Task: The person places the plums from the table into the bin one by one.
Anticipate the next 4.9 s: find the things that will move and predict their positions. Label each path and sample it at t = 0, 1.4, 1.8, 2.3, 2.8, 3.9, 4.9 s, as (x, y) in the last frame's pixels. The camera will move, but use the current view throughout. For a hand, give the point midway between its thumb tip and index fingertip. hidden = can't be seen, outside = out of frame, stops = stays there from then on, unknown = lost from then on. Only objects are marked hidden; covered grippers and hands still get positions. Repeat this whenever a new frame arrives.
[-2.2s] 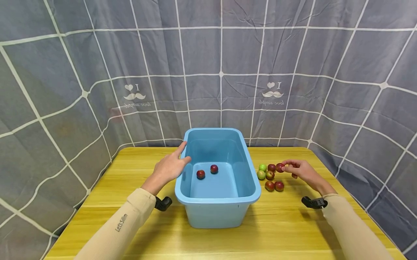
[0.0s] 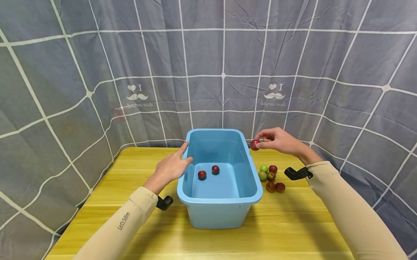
red plum with yellow patch: (255, 145) (219, 144) (216, 149) (217, 156) (215, 160) (231, 171) (231, 171)
right hand: (255, 145) (218, 144) (214, 149) (213, 157) (212, 161) (215, 155) (245, 147)

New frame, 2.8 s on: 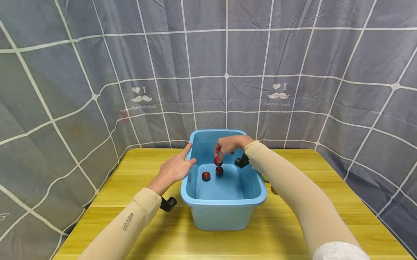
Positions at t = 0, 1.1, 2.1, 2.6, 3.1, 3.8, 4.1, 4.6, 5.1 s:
red plum with yellow patch: (218, 161) (234, 171) stops
right hand: (216, 161) (218, 155) (249, 148) (265, 153) (275, 161) (283, 172) (284, 176) (285, 182) (286, 184)

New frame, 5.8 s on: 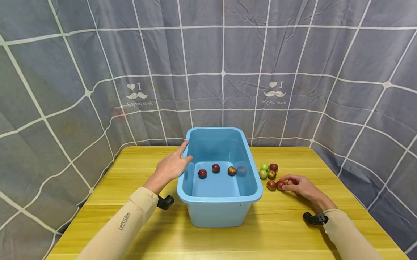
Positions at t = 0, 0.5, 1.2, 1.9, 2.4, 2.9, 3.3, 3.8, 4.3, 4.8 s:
red plum: (281, 186) (282, 185) (282, 183) (283, 175) (281, 167) (277, 156) (271, 148) (260, 136) (241, 134) (228, 136)
right hand: (280, 184) (281, 184) (282, 182) (282, 174) (281, 167) (278, 156) (271, 146) (258, 136) (239, 133) (224, 136)

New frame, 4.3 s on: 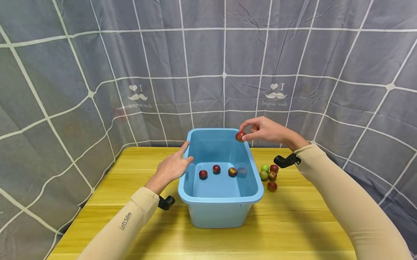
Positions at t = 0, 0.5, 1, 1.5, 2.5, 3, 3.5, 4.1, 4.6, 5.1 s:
red plum: (240, 136) (226, 139) (218, 143) (215, 152) (227, 162) stops
right hand: (239, 136) (225, 138) (216, 144) (212, 154) (217, 156) (223, 150) (238, 145) (261, 142) (270, 146) (272, 152)

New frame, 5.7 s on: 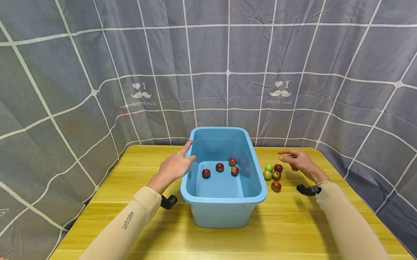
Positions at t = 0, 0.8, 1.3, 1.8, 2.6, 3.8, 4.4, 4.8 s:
dark red plum: (278, 168) (278, 168) (278, 168) (278, 168) (278, 168) (279, 160) (279, 156) (277, 151)
right hand: (278, 156) (278, 163) (277, 164) (276, 165) (277, 166) (278, 159) (277, 154) (276, 149)

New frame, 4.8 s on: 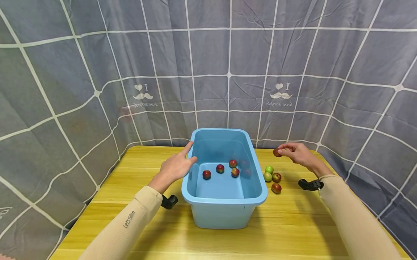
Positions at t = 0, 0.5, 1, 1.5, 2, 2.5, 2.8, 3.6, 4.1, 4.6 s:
dark red plum: (278, 152) (272, 147) (265, 142) (254, 140) (240, 140) (232, 142) (228, 144) (224, 155) (226, 160) (229, 161)
right hand: (276, 151) (271, 146) (263, 141) (250, 139) (236, 140) (227, 143) (223, 145) (219, 156) (222, 161) (225, 163)

